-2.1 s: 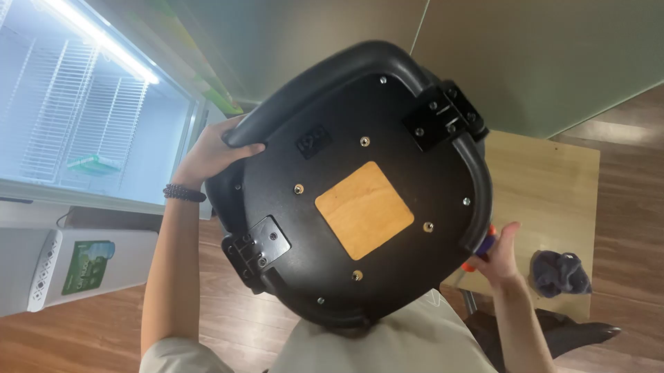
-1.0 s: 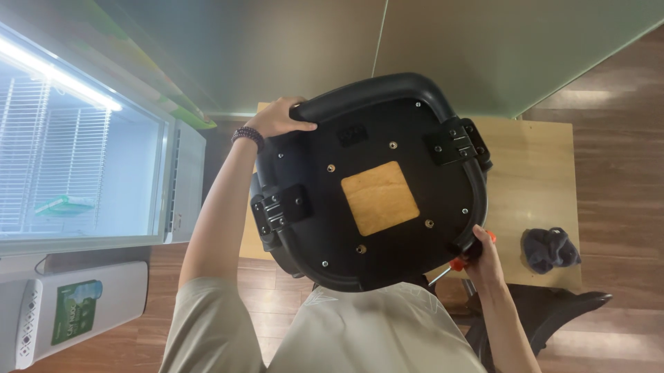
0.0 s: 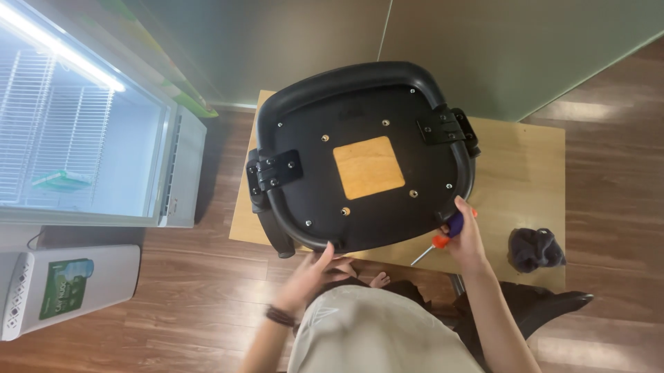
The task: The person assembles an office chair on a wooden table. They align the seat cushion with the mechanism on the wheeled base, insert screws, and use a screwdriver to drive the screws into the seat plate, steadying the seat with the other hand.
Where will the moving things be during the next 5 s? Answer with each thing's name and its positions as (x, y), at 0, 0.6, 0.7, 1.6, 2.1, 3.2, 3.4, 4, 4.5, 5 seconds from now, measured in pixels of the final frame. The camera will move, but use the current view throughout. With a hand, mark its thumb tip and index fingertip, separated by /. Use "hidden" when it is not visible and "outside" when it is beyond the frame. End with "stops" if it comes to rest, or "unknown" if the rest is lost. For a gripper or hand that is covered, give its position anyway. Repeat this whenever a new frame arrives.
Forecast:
black chair seat with armrests: (363, 159) (361, 152) (358, 150) (330, 133) (341, 147) (318, 125) (319, 124) (343, 137) (342, 159) (340, 164)
blue and orange screwdriver: (444, 237) (461, 214) (454, 215) (447, 149) (468, 162) (446, 161) (446, 163) (450, 216) (415, 274) (366, 276)
left hand: (328, 245)/(341, 248) (329, 233)/(331, 222) (335, 226)/(321, 216) (290, 194)/(276, 185) (310, 209)/(301, 200) (264, 144)/(272, 145) (262, 123)/(270, 125) (281, 101)/(281, 108) (313, 87)/(306, 98) (340, 83)/(300, 72)
right hand: (459, 199)/(449, 205) (436, 245)/(420, 185) (442, 228)/(415, 188) (430, 168)/(444, 117) (444, 168)/(451, 122) (414, 155)/(417, 131) (414, 155)/(417, 135) (417, 201)/(429, 192) (384, 264)/(395, 242) (348, 287)/(353, 260)

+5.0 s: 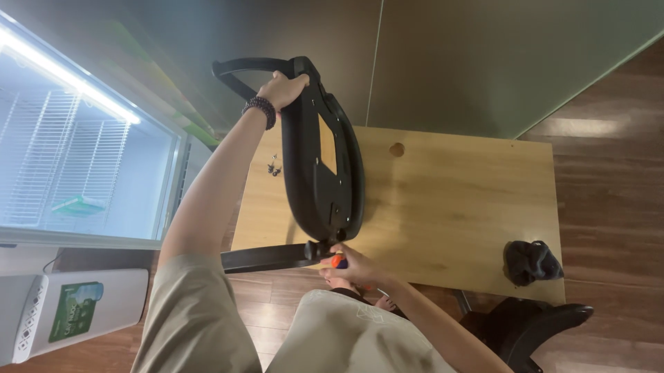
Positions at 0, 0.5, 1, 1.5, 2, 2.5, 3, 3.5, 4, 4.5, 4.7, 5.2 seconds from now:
black chair seat with armrests: (322, 164) (322, 166) (317, 169) (316, 169) (320, 159) (330, 144) (355, 134) stops
blue and orange screwdriver: (341, 263) (355, 232) (345, 235) (362, 225) (414, 193) (527, 192) (542, 179) (542, 171) (530, 138) stops
dark grey cloth: (531, 262) (531, 262) (531, 262) (531, 262) (531, 262) (531, 262) (531, 262) (531, 262) (528, 231) (552, 230) (557, 218) (515, 159)
left hand: (308, 83)/(277, 77) (312, 88)/(283, 91) (313, 99)/(279, 87) (318, 133)/(286, 90) (313, 145)/(296, 104) (311, 161)/(274, 115) (398, 211)/(398, 185) (379, 246)/(376, 238) (365, 238)/(363, 232) (360, 238)/(358, 232) (358, 238)/(357, 232) (361, 242)/(358, 238)
right hand: (323, 272)/(331, 250) (337, 244)/(344, 225) (330, 255)/(333, 236) (338, 226)/(341, 215) (402, 194)/(406, 183) (511, 196)/(529, 188) (513, 196)/(529, 185) (503, 196)/(520, 186) (494, 240)/(514, 233) (515, 249)/(530, 240) (520, 238)/(534, 229) (471, 188)/(477, 172)

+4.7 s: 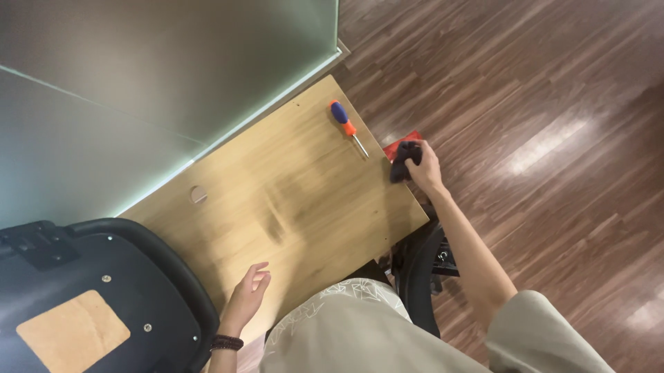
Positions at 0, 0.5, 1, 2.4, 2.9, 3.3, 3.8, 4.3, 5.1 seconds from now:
dark grey cloth: (405, 161) (329, 134) (318, 121) stops
wheeled chair base with mesh backrest: (423, 271) (423, 271) (423, 271) (425, 244) (410, 254) (393, 249) (395, 259) (402, 265) (395, 274)
left hand: (268, 276)/(267, 265) (274, 276)/(272, 268) (264, 269)/(263, 259) (418, 269)/(426, 241) (394, 275)/(401, 243) (368, 279)/(379, 246) (385, 251)/(397, 219) (393, 233)/(398, 180) (388, 217)/(378, 202)
right hand: (408, 158)/(415, 141) (336, 146)/(332, 125) (401, 196)/(419, 174) (398, 285)/(414, 266) (412, 277)/(419, 273) (424, 283)/(438, 284) (418, 298)/(435, 298) (430, 302)/(440, 305) (433, 320)/(435, 326)

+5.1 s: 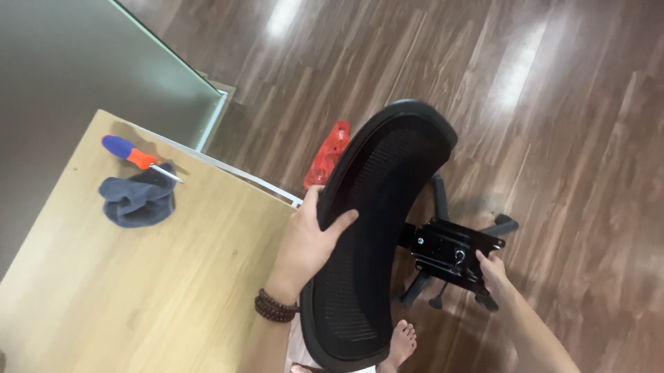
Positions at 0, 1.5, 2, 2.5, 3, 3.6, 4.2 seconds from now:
wheeled chair base with mesh backrest: (410, 243) (392, 364) (345, 281) (310, 253) (310, 239) (313, 238) (317, 224)
left hand: (354, 211)/(333, 193) outside outside outside outside outside (97, 323)/outside
right hand: (477, 249)/(483, 253) (541, 244)/(558, 237) (472, 205)/(486, 195) (436, 187)/(452, 182) (424, 171)/(441, 163) (416, 183)/(433, 172) (424, 170)/(434, 137)

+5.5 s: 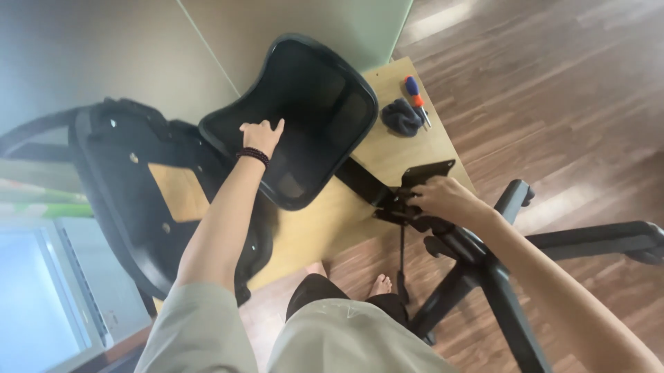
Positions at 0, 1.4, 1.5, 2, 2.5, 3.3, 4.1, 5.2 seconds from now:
wheeled chair base with mesh backrest: (399, 204) (369, 192) (371, 190) (358, 186) (351, 187) (343, 189) (345, 195) (345, 194)
left hand: (266, 142)/(281, 120) (355, 175)/(347, 177) (353, 176)/(347, 178) (327, 171)/(331, 170) (316, 166)/(320, 165) (306, 170)/(310, 168) (307, 172)/(312, 169) (300, 178)/(305, 172)
right hand: (425, 209)/(410, 201) (364, 188)/(385, 166) (363, 187)/(383, 167) (346, 186)/(367, 167) (340, 186)/(358, 160) (441, 281)/(430, 242) (394, 342)/(389, 325) (406, 329)/(387, 323)

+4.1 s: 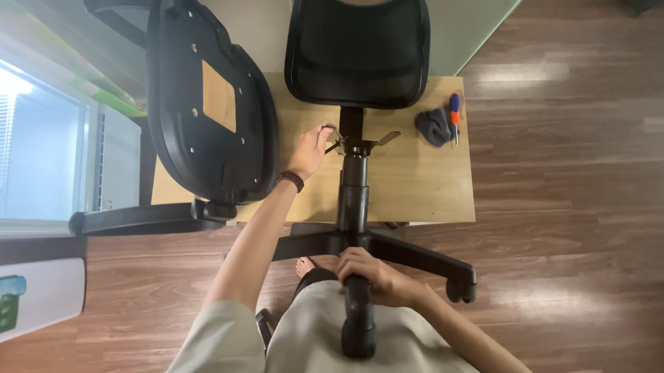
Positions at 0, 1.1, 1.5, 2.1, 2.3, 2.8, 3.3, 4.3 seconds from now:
left hand: (329, 127)/(334, 128) (321, 129)/(327, 128) (331, 127)/(331, 128) (324, 125)/(325, 125) (324, 125)/(326, 127) (326, 125)/(327, 125) (323, 124)/(325, 124) (185, 86)/(146, 94)
right hand: (343, 301)/(346, 282) (359, 293)/(345, 278) (356, 292)/(344, 278) (361, 287)/(345, 273) (362, 290)/(346, 274) (355, 286)/(339, 271) (381, 253)/(362, 220) (392, 120)/(382, 129)

